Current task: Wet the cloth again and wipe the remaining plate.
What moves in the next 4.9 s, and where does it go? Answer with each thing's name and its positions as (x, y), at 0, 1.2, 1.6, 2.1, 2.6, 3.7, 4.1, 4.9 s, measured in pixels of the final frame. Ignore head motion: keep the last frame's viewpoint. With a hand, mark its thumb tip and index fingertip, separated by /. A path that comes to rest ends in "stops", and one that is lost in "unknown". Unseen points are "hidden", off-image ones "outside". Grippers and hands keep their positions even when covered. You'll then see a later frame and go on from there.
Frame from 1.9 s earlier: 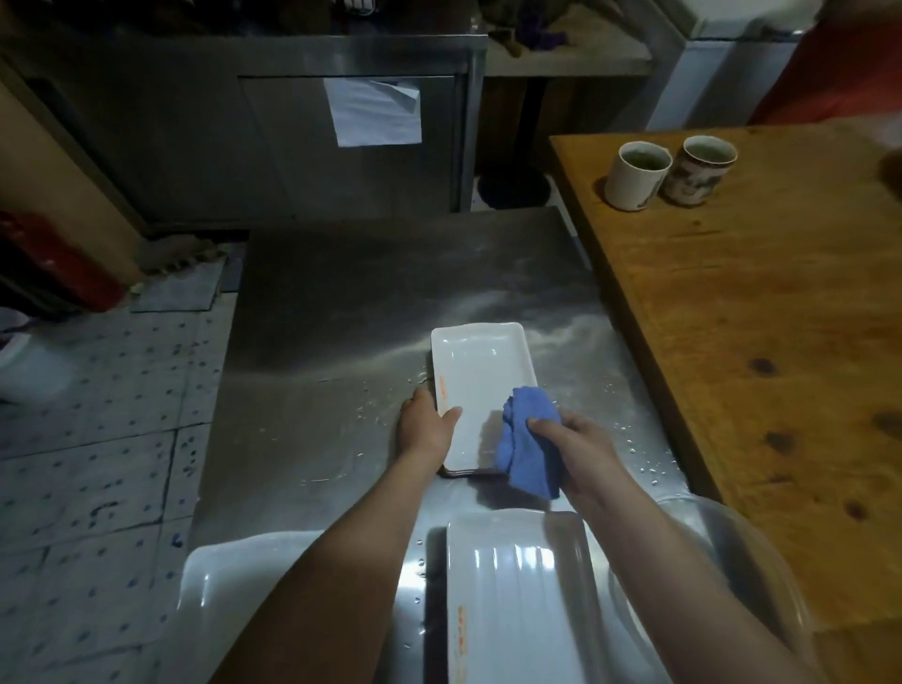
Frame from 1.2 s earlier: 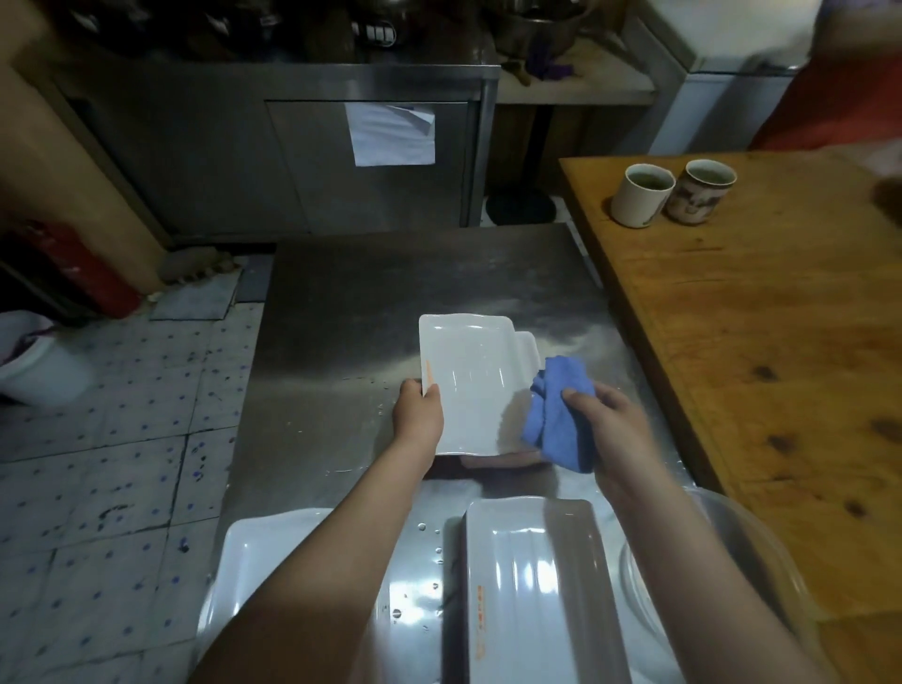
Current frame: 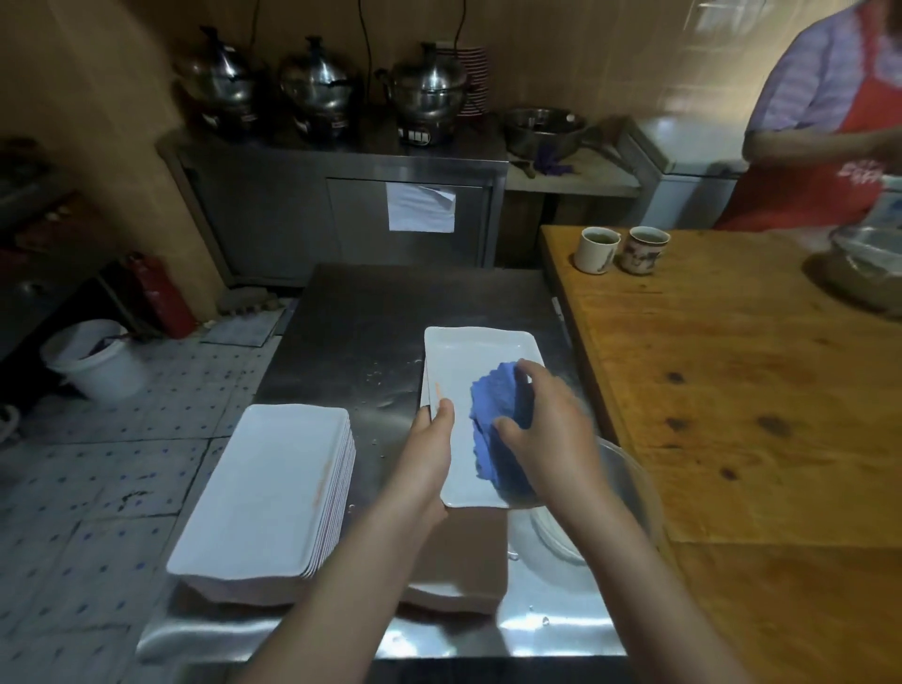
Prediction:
blue cloth: (499, 420) (469, 436) (503, 372) (532, 374) (518, 372) (537, 397) (486, 440) (484, 424)
white rectangular plate: (488, 415) (441, 427) (481, 426) (510, 423) (511, 414) (505, 407) (482, 420) (499, 406)
left hand: (446, 395)/(455, 393) (383, 395)/(407, 417) (420, 394)/(448, 411) (453, 390)/(480, 406) (450, 381)/(478, 389) (442, 374)/(471, 396) (422, 385)/(449, 405) (442, 379)/(470, 402)
right hand: (498, 409)/(518, 354) (456, 438)/(464, 396) (491, 374)/(505, 341) (524, 371)/(539, 345) (506, 367)/(513, 348) (532, 398)/(530, 359) (472, 447)/(467, 406) (473, 439)/(468, 389)

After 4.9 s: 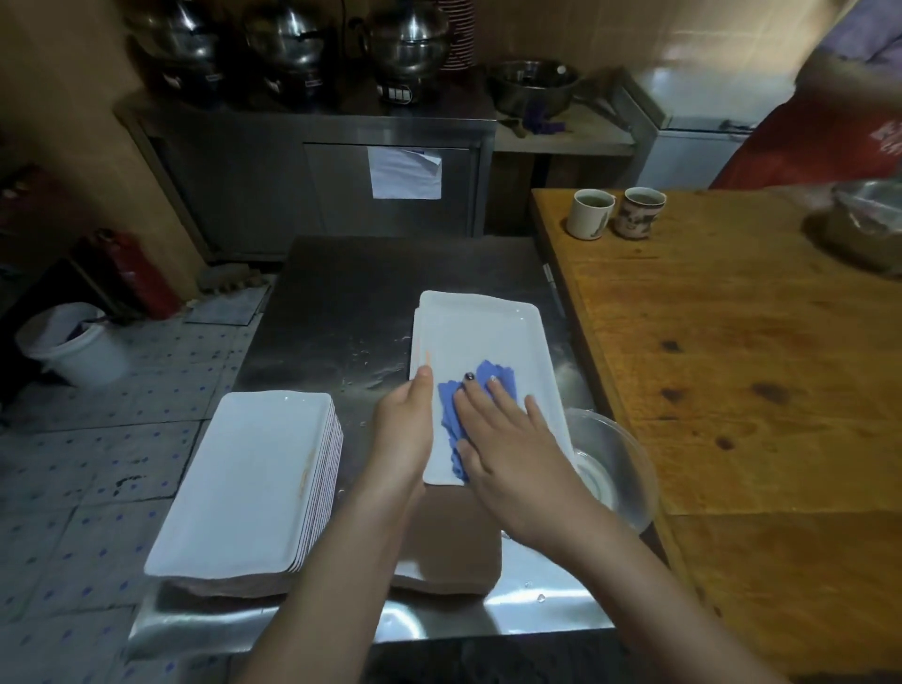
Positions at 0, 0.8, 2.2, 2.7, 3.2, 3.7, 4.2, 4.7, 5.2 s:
blue cloth: (472, 409) (508, 379) (527, 436) (516, 442) (500, 402) (483, 339) (481, 343) (506, 337) (569, 346)
white rectangular plate: (489, 388) (492, 417) (444, 487) (445, 490) stops
white rectangular plate: (417, 358) (417, 358) (417, 358) (417, 358) (417, 358) (417, 358) (422, 242) (418, 216) (482, 196)
left hand: (426, 363)/(457, 386) (423, 383)/(452, 406) (401, 471)/(411, 485) (402, 483)/(398, 480) (400, 421)/(397, 422) (420, 350)/(399, 355) (410, 348)/(407, 355) (397, 334)/(397, 347) (431, 311)/(433, 324)
right hand: (460, 426)/(455, 373) (504, 387)/(503, 350) (512, 435)/(542, 407) (503, 439)/(528, 411) (489, 394)/(513, 375) (473, 331)/(495, 321) (473, 336)/(494, 327) (499, 327)/(520, 320) (564, 332)/(590, 324)

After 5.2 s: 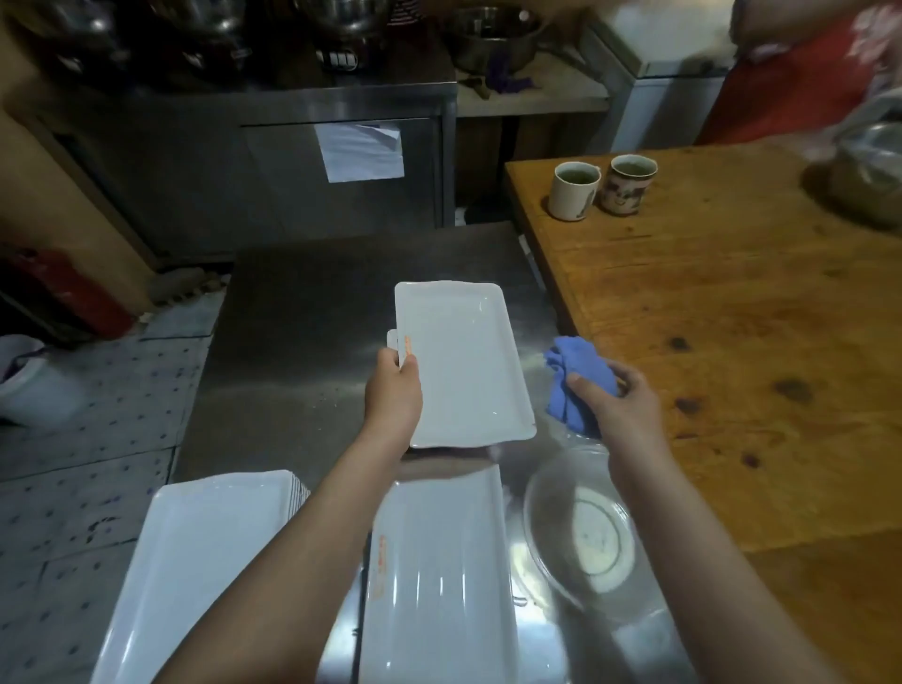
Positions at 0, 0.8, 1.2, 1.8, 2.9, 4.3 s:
blue cloth: (575, 382) (711, 458) (707, 460) (644, 437) (330, 382) (359, 477)
white rectangular plate: (462, 364) (588, 419) (591, 425) (541, 447) (343, 493) (281, 491)
left hand: (403, 352)/(409, 370) (532, 398)/(527, 404) (538, 404)/(529, 409) (485, 422)/(498, 431) (295, 467)/(319, 456) (253, 459)/(276, 451)
right hand: (569, 368)/(598, 352) (705, 443)/(738, 431) (698, 444)/(731, 430) (636, 428)/(662, 402) (322, 401)/(313, 349) (340, 499)/(356, 416)

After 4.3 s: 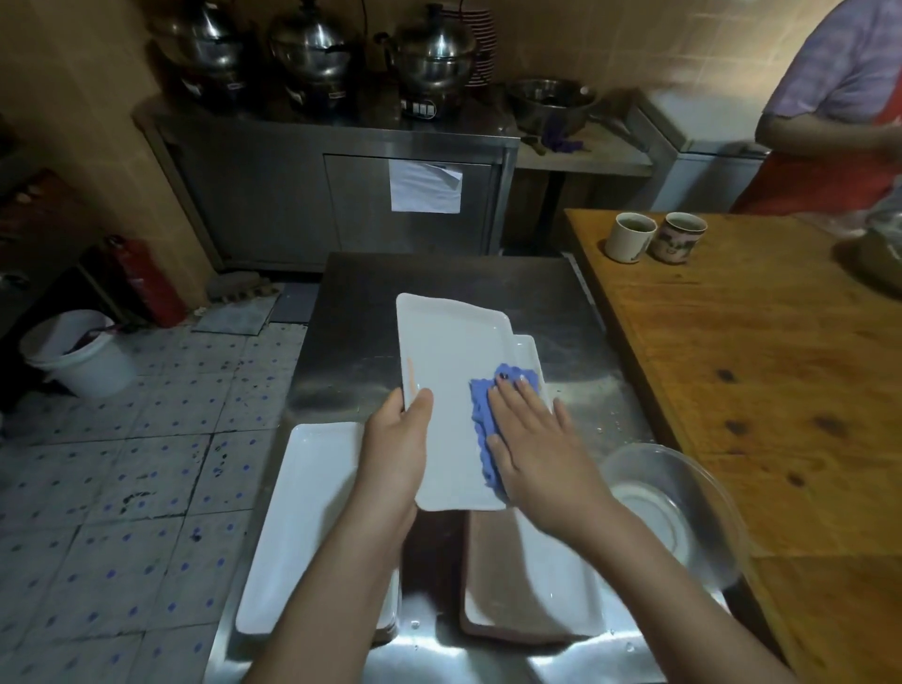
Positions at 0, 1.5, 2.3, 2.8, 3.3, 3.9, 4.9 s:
blue cloth: (498, 416) (479, 328) (525, 393) (519, 394) (528, 410) (573, 402) (594, 499)
white rectangular plate: (464, 403) (515, 391) (504, 369) (491, 376) (500, 381) (513, 439) (518, 517)
left hand: (427, 386)/(445, 382) (456, 357)/(482, 359) (449, 333)/(480, 344) (445, 339)/(474, 357) (452, 342)/(479, 363) (467, 410)/(491, 419) (477, 499)/(480, 505)
right hand: (491, 425)/(489, 373) (470, 337)/(466, 293) (521, 405)/(510, 352) (517, 404)/(512, 352) (524, 425)/(517, 369) (569, 407)/(599, 360) (597, 499)/(612, 463)

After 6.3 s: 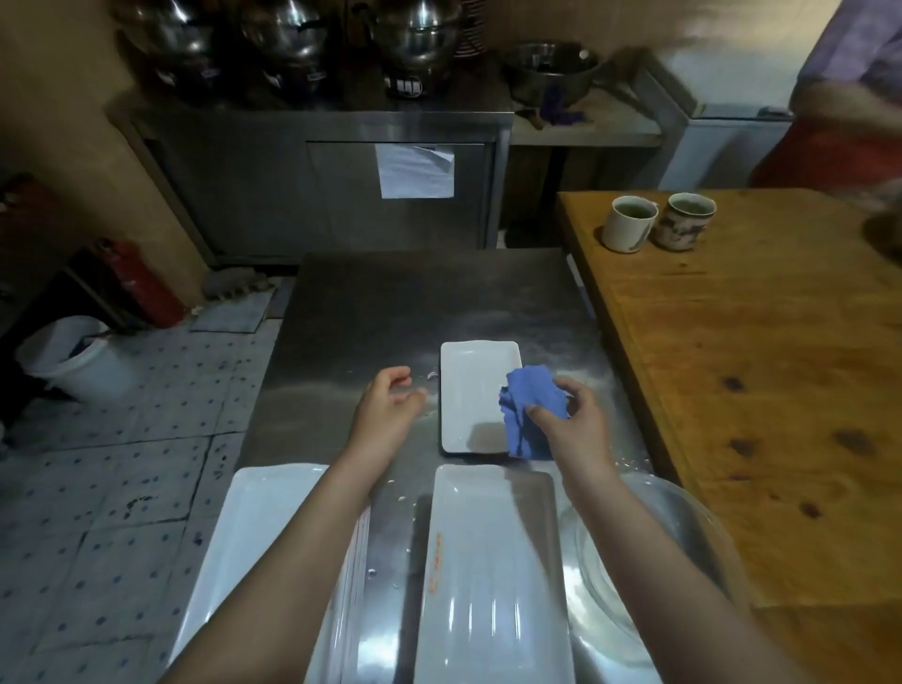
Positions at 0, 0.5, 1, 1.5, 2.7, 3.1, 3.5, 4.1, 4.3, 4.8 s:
blue cloth: (530, 409) (517, 390) (515, 389) (545, 375) (712, 486) (764, 496) (754, 475) (749, 488) (754, 492) (574, 437)
white rectangular plate: (481, 396) (481, 396) (484, 393) (471, 375) (594, 433) (663, 425) (676, 417) (653, 428) (645, 437) (548, 447)
left hand: (421, 389)/(410, 371) (440, 394)/(432, 387) (454, 395)/(450, 399) (436, 375)/(437, 377) (533, 396)/(532, 408) (608, 390)/(603, 390) (619, 380)/(616, 381) (605, 389)/(597, 390) (592, 395)/(586, 399) (492, 410)/(511, 416)
right hand: (527, 401)/(549, 380) (517, 382)/(533, 367) (516, 383)/(531, 367) (545, 368)/(565, 352) (724, 472)/(756, 449) (778, 480)/(807, 465) (764, 461)/(789, 443) (763, 474)/(791, 455) (766, 478)/(799, 459) (573, 435)/(594, 383)

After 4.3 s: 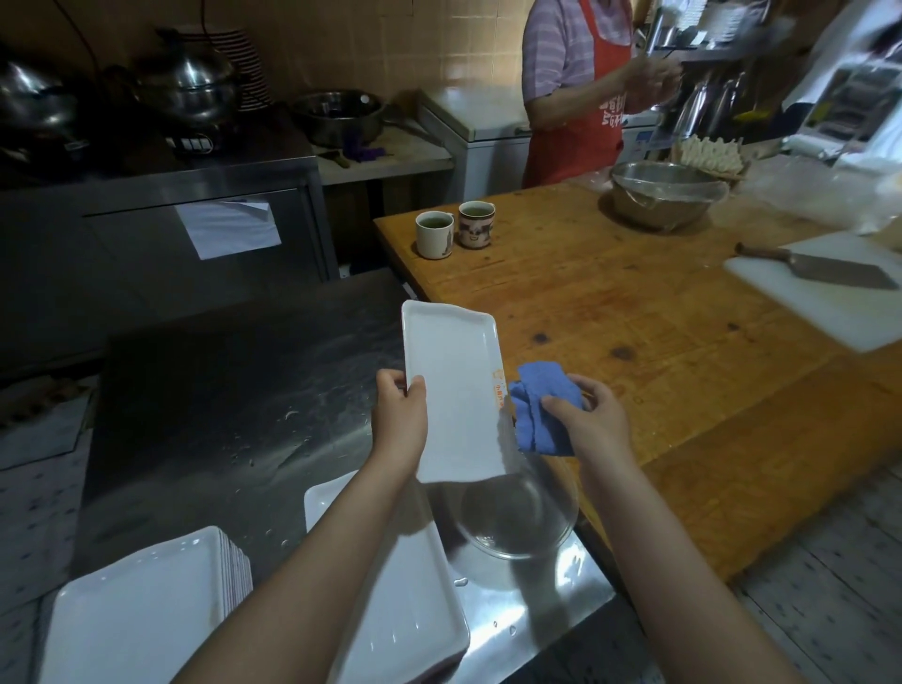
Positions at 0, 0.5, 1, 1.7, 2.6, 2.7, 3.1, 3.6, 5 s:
blue cloth: (543, 406) (399, 412) (295, 486) (266, 419) (277, 508) (270, 478) (248, 409) (215, 477) (281, 445)
white rectangular plate: (458, 394) (382, 433) (274, 486) (224, 537) (191, 543) (192, 531) (228, 526) (233, 497) (217, 515)
left hand: (414, 376)/(411, 381) (331, 417)/(354, 418) (219, 465)/(257, 459) (159, 501)/(204, 491) (132, 499)/(191, 498) (134, 486)/(189, 487) (156, 480)/(207, 485) (162, 476)/(209, 467) (150, 466)/(199, 468)
right hand: (544, 393)/(562, 372) (396, 410)/(403, 363) (294, 478)/(297, 430) (257, 434)/(248, 380) (270, 523)/(264, 460) (261, 492)/(255, 432) (247, 425)/(236, 378) (201, 533)/(199, 447) (280, 467)/(268, 407)

